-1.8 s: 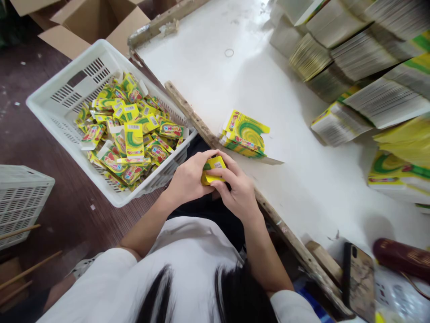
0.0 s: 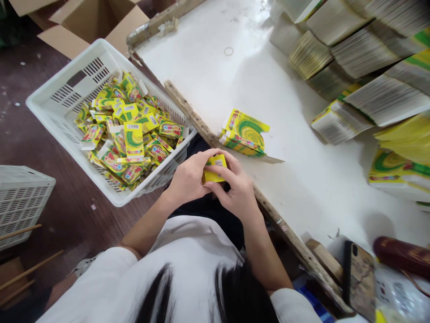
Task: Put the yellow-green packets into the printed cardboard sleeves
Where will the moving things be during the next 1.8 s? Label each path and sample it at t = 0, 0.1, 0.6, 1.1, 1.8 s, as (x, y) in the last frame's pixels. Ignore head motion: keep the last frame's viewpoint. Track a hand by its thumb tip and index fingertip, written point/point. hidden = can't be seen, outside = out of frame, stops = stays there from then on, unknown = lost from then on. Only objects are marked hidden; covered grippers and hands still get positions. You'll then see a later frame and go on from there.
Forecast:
left hand: (218, 179)/(219, 153) (222, 180)/(219, 152) (215, 183)/(213, 156) (214, 178)/(213, 154) (209, 174)/(209, 150)
right hand: (206, 182)/(205, 169) (204, 185)/(204, 167) (211, 185)/(207, 175) (209, 180)/(212, 157) (206, 175)/(213, 147)

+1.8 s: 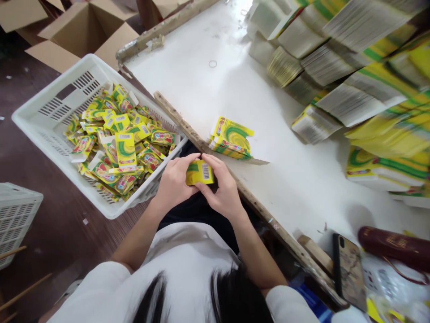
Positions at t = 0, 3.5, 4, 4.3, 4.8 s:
yellow-green printed cardboard sleeve: (234, 135) hidden (160, 155) (164, 155) (155, 159)
left hand: (202, 179)/(200, 156) (151, 152)/(145, 123) (136, 149)/(166, 141) (152, 155)/(175, 142) (140, 150)/(161, 147)

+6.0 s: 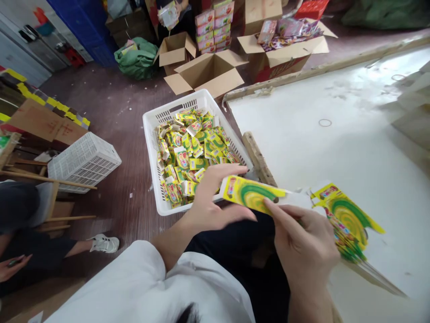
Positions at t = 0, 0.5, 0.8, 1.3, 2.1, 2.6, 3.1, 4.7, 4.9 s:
yellow-green printed cardboard sleeve: (254, 195) (268, 221) (267, 223) (261, 209) (215, 165) hidden hidden hidden hidden
yellow-green printed cardboard sleeve: (347, 214) (347, 214) (347, 214) (347, 214) (347, 214) (337, 215) (359, 221) (259, 212) (274, 224)
left hand: (253, 208)/(246, 167) (275, 240)/(272, 204) (266, 236)/(278, 212) (258, 223)/(256, 194) (220, 184)/(213, 160) (246, 211)/(242, 190) (274, 238)/(272, 208) (268, 234)/(268, 198) (279, 246)/(281, 204)
right hand: (277, 213)/(263, 199) (279, 212)/(278, 190) (279, 211)/(270, 191) (265, 218)/(260, 203) (309, 223)/(348, 209) (330, 227)/(351, 222) (309, 227)/(358, 236) (274, 228)/(318, 212) (287, 223)/(288, 197)

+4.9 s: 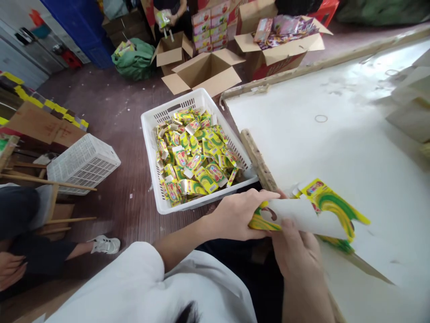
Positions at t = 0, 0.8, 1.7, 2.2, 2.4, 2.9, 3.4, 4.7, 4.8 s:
yellow-green printed cardboard sleeve: (270, 216) (263, 210) (203, 162) (181, 145) stops
yellow-green printed cardboard sleeve: (333, 205) (333, 205) (333, 205) (335, 211) (319, 209) (261, 205) (250, 211) (264, 203) (262, 209)
left hand: (277, 239)/(278, 198) (265, 225)/(261, 191) (218, 176)/(204, 151) (239, 197)/(234, 179) (250, 206)/(248, 188) (241, 186)/(276, 188) (233, 207)/(271, 208) (271, 241)/(267, 179) (267, 242)/(268, 188)
right hand: (284, 217)/(285, 191) (271, 219)/(268, 199) (327, 220)/(350, 214) (329, 224)/(352, 219) unknown

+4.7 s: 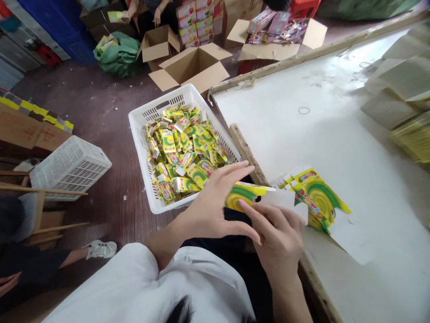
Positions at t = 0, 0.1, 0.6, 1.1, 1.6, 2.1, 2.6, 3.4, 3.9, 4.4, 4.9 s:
yellow-green printed cardboard sleeve: (245, 197) (246, 203) (259, 225) (252, 214) (249, 208) (187, 150) (184, 146) stops
yellow-green printed cardboard sleeve: (320, 194) (320, 194) (320, 194) (320, 194) (320, 194) (320, 194) (333, 203) (243, 199) (277, 204) (262, 220) (259, 223)
left hand: (259, 233)/(253, 173) (257, 234)/(256, 182) (271, 246)/(272, 205) (256, 227)/(256, 185) (253, 226)/(251, 197) (201, 171)/(184, 147) (204, 181)/(199, 169) (250, 192)/(249, 192) (248, 212)/(243, 169) (257, 232)/(265, 206) (257, 238)/(266, 212)
right hand: (257, 211)/(244, 203) (250, 212)/(241, 203) (256, 210)/(257, 188) (260, 218)/(246, 199) (255, 222)/(249, 208) (307, 211)/(344, 203) (306, 211)/(346, 212) (238, 218)/(250, 200) (294, 217)/(288, 207) (269, 214)/(276, 188) (264, 222)/(261, 191)

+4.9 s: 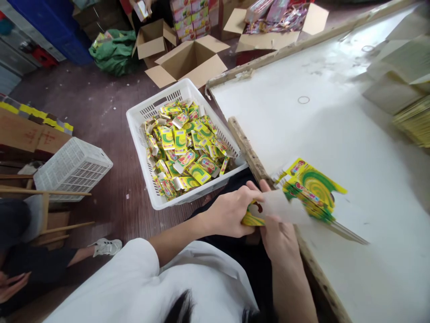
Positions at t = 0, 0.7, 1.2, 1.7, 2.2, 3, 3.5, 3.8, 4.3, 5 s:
yellow-green printed cardboard sleeve: (257, 213) (249, 195) (258, 195) (210, 170) (218, 172) stops
yellow-green printed cardboard sleeve: (316, 182) (316, 182) (316, 182) (316, 182) (236, 183) (248, 184) (235, 187) (243, 190) (250, 195) (256, 211)
left hand: (256, 228)/(265, 202) (241, 205)/(246, 185) (250, 208)/(251, 184) (218, 172)/(212, 154) (238, 173)/(251, 181) (247, 187)/(244, 176) (245, 196)/(240, 177) (239, 184)/(239, 187) (255, 227)/(256, 173) (250, 219)/(262, 202)
right hand: (262, 211)/(259, 182) (257, 209)/(244, 199) (258, 202)/(273, 173) (320, 199)/(334, 191) (237, 212)/(255, 191) (259, 201)/(246, 189) (235, 210)/(244, 189) (250, 203)/(248, 198) (261, 211)/(241, 204) (263, 213)/(267, 180)

